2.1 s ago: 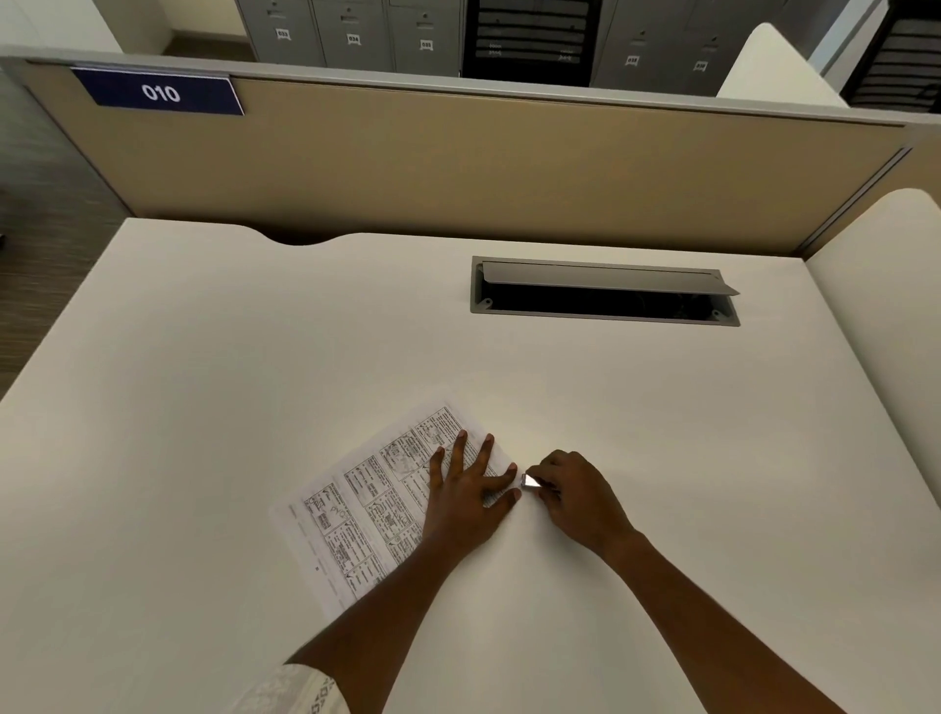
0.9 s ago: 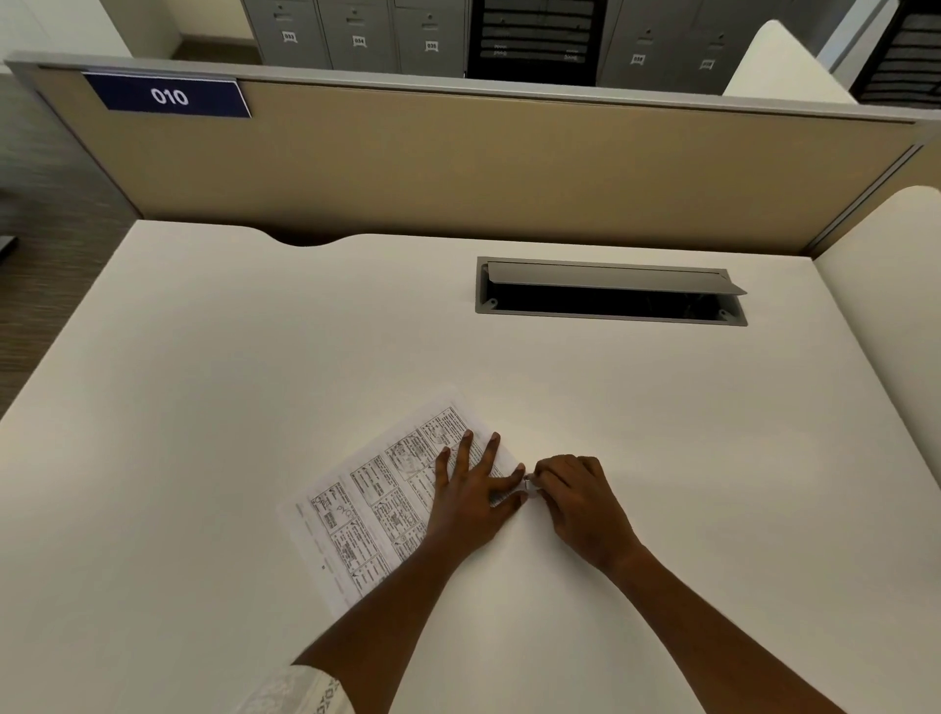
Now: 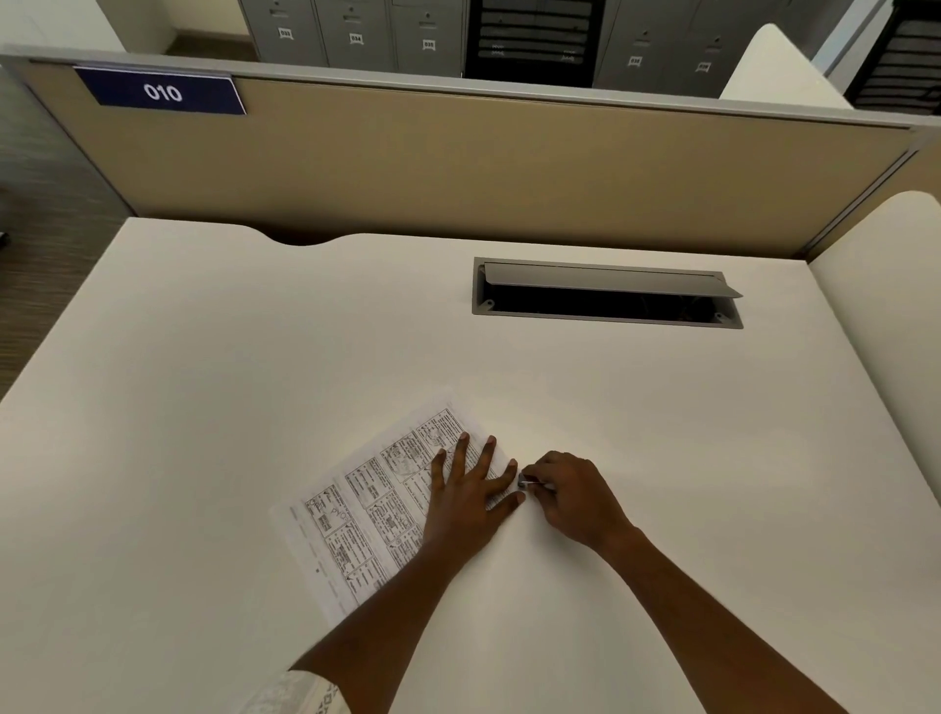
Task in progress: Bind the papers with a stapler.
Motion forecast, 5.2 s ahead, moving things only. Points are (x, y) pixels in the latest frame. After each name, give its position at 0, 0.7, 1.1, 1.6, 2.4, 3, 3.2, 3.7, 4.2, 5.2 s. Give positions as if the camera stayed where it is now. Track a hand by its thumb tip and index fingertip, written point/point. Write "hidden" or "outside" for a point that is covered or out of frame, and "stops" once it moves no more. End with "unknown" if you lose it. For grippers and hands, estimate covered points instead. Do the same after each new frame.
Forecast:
small metal stapler: (531, 481) (549, 473) (539, 482) (541, 478) (533, 485) (531, 491) (528, 493) (553, 462) (563, 449) (592, 369)
left hand: (519, 491)/(512, 462) (519, 492)/(512, 460) (519, 492)/(512, 460) (518, 491)/(511, 459) (514, 493)/(514, 463) (516, 491)/(519, 467) (516, 491)/(519, 468) (515, 493)/(517, 470) (521, 498)/(525, 481) (517, 496)/(524, 485)
right hand: (535, 482)/(524, 478) (540, 475)/(532, 467) (536, 484)/(526, 477) (527, 479)/(528, 470) (538, 485)/(526, 478) (540, 493)/(522, 483) (537, 495)/(526, 489) (551, 465)/(544, 456) (559, 452)/(557, 438) (592, 386)/(603, 385)

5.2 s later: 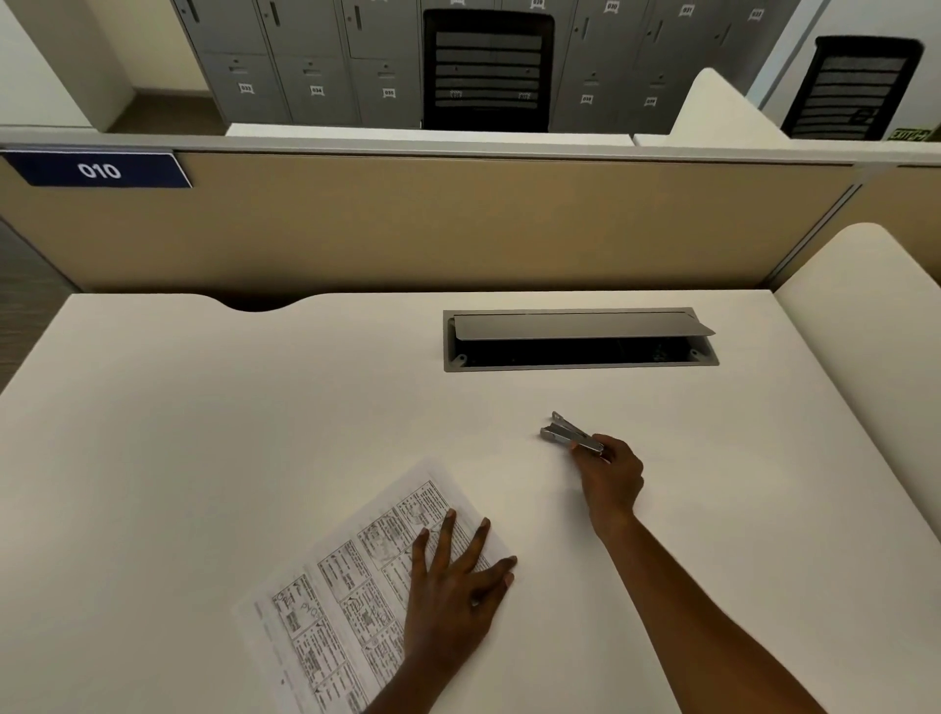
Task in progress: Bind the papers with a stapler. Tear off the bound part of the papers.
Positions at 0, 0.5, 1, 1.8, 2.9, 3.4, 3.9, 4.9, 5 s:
stack of printed papers: (368, 586) (368, 586) (368, 586) (372, 590) (465, 507) (434, 453) (428, 502) (407, 566) (405, 575)
small metal stapler: (572, 434) (566, 441) (570, 446) (567, 464) (567, 464) (567, 464) hidden hidden hidden
left hand: (506, 576)/(512, 560) (499, 553)/(504, 534) (480, 535)/(457, 495) (495, 596)/(465, 540) (445, 521)/(445, 483) (327, 414)/(357, 391) (288, 438)/(327, 416) (271, 582)/(325, 502) (262, 598)/(318, 522)
right hand: (575, 443)/(586, 441) (567, 457)/(575, 462) (570, 461)/(578, 469) (521, 575)/(521, 558) (468, 495)/(469, 490) (439, 395)/(440, 376) (416, 437)/(410, 408) (360, 515)/(357, 507) (356, 527)/(356, 528)

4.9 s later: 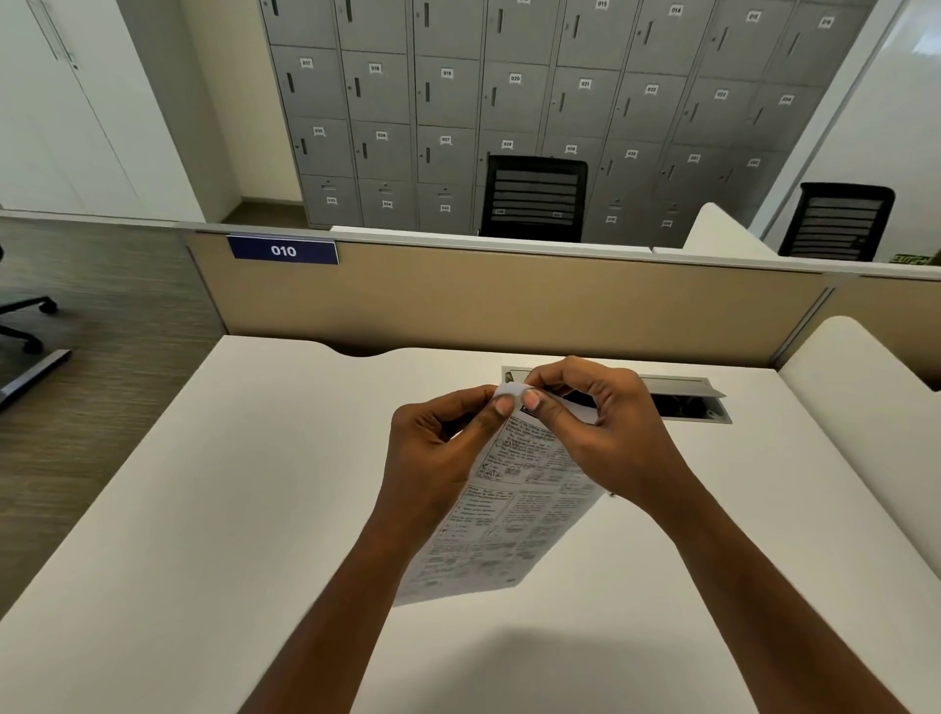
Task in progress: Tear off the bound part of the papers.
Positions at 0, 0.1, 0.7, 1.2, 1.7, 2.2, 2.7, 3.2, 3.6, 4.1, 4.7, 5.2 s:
stack of printed papers: (504, 498) (503, 505) (491, 538) (479, 501) (462, 526) (467, 505) (476, 508) (496, 499) (505, 505) (517, 490) (518, 499) (516, 487)
left hand: (505, 394)/(517, 376) (504, 397)/(517, 381) (498, 412)/(512, 398) (482, 403)/(501, 397) (481, 417)/(483, 404) (477, 399)/(484, 396) (492, 400)/(495, 392) (499, 399)/(510, 399) (521, 405)/(523, 395) (529, 403)/(532, 389) (521, 401)/(534, 399) (519, 403)/(533, 387)
right hand: (527, 391)/(523, 391) (525, 395)/(522, 400) (520, 408)/(515, 411) (514, 411)/(513, 396) (512, 440)/(504, 399) (508, 419)/(507, 381) (513, 406)/(514, 374) (521, 407)/(521, 378) (538, 411)/(535, 379) (544, 396)/(544, 362) (546, 402)/(549, 392) (545, 417)/(549, 388)

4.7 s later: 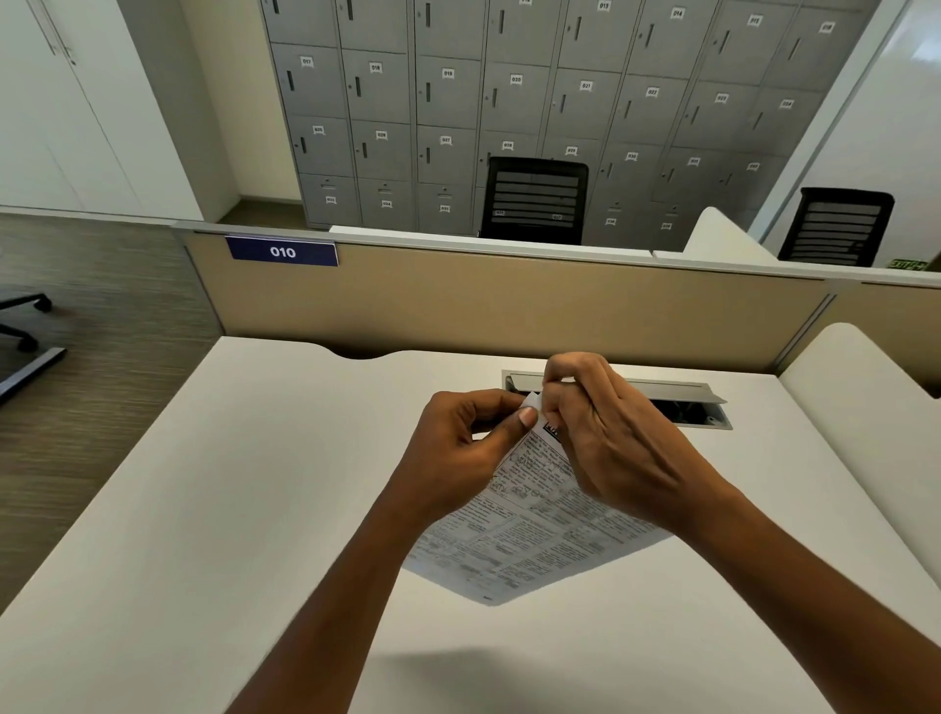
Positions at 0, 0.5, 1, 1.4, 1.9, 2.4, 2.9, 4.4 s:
stack of printed papers: (522, 512) (520, 500) (524, 510) (525, 522) (504, 489) (475, 460) (459, 467) (136, 469)
tiny torn paper scrap: hidden hidden hidden hidden (550, 404) (530, 395) (491, 394) (111, 360)
left hand: (525, 411)/(538, 409) (523, 413)/(537, 396) (530, 409)/(541, 401) (542, 415)/(547, 401) (515, 400)/(518, 382) (458, 375)/(464, 367) (435, 422)/(446, 402) (119, 411)/(145, 404)
right hand: (551, 412)/(553, 402) (549, 427)/(553, 398) (550, 423)/(552, 397) (546, 429)/(549, 398) (550, 397)/(556, 390) (533, 393)/(535, 397) (497, 392)/(499, 390) (107, 360)/(119, 359)

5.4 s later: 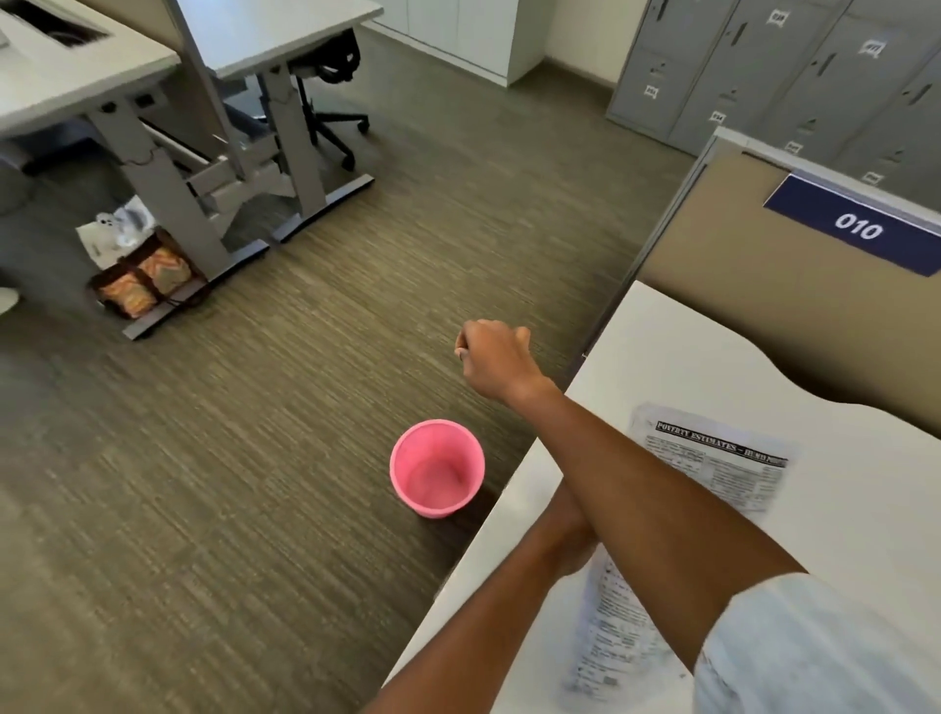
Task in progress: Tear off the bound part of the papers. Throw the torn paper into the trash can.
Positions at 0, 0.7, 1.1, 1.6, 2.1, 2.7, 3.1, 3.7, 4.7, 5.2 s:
stack of printed papers: (684, 501) (663, 505) (655, 555) (757, 537) outside outside outside outside outside outside
left hand: (636, 485)/(637, 486) (637, 459)/(650, 442) (648, 471)/(663, 456) (793, 462)/(794, 456) outside outside outside outside outside outside
right hand: (468, 350)/(462, 353) (463, 348)/(462, 347) (469, 335)/(473, 338) outside outside outside outside outside outside outside

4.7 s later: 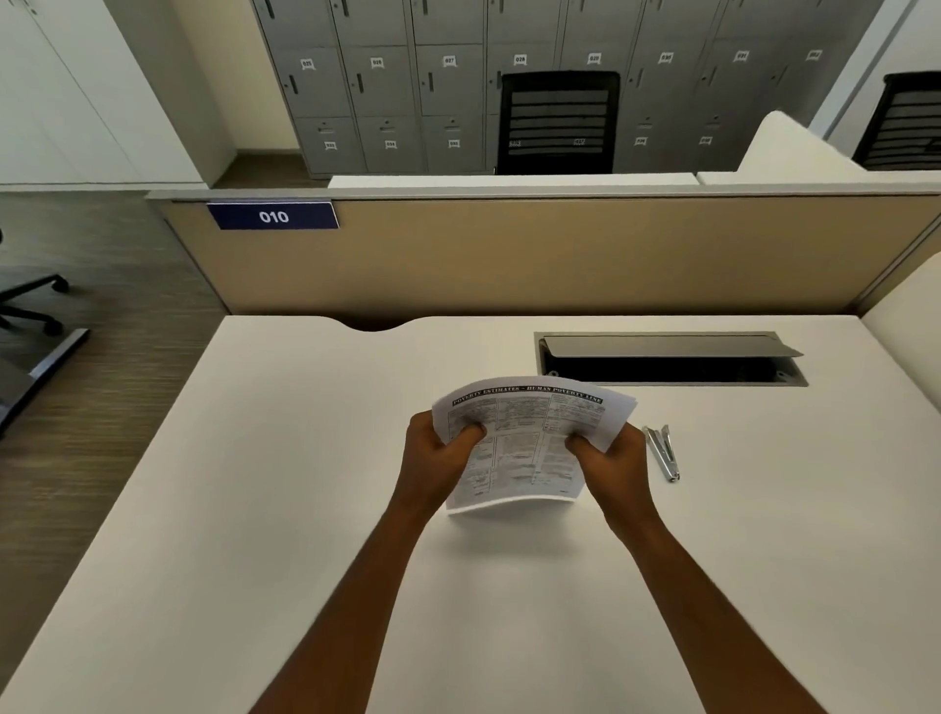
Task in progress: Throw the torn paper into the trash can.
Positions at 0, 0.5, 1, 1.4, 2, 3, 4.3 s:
stack of printed papers: (522, 442) (521, 438) (517, 438) (517, 432) (514, 439) (540, 397) (512, 455)
left hand: (477, 424)/(489, 405) (471, 428)/(484, 412) (473, 416)/(480, 397) (467, 377)/(470, 344) (465, 393)/(463, 363) (471, 427)/(469, 421) (440, 465)/(441, 451)
right hand: (569, 437)/(564, 410) (565, 435)/(566, 408) (561, 436)/(565, 409) (559, 437)/(564, 409) (559, 446)/(560, 418) (577, 419)/(578, 400) (576, 470)/(580, 452)

